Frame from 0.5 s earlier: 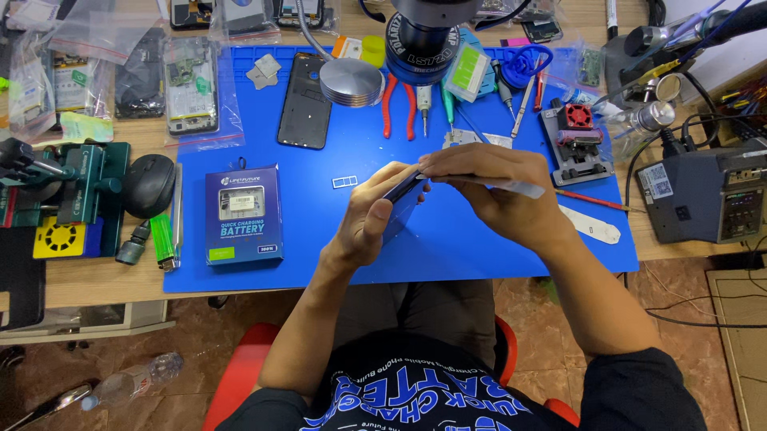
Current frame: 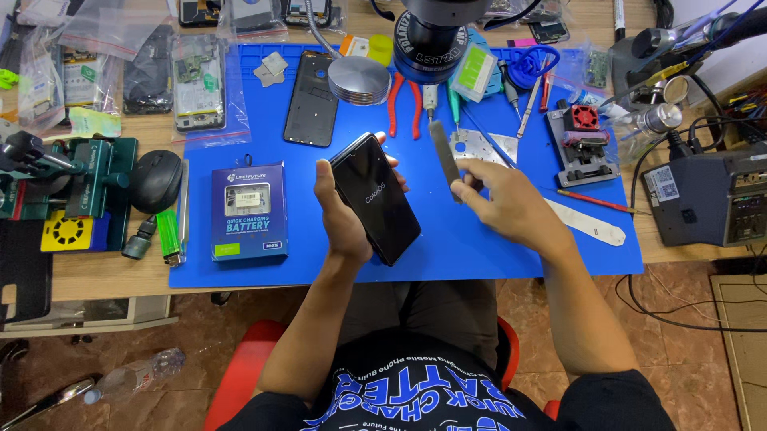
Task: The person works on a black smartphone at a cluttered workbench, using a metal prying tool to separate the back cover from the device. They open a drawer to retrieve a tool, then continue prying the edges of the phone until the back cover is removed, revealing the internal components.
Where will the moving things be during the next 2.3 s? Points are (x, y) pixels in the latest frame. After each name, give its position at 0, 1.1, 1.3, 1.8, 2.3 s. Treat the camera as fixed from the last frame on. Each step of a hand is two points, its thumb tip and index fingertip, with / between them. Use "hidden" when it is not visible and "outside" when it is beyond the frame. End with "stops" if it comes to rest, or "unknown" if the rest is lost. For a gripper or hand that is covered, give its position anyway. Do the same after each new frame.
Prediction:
black smartphone body: (375, 199) (413, 169) (418, 164) (432, 159) (436, 163)
flat metal prying tool: (447, 158) (464, 156) (464, 156) hidden hidden
left hand: (322, 162)/(386, 138) (381, 161)/(387, 141) (376, 165)/(383, 146) (378, 166)/(392, 148) (372, 164)/(390, 150)
right hand: (454, 187)/(448, 169) (435, 189)/(420, 166) (450, 181)/(434, 157) (449, 175)/(442, 156) (449, 183)/(448, 164)

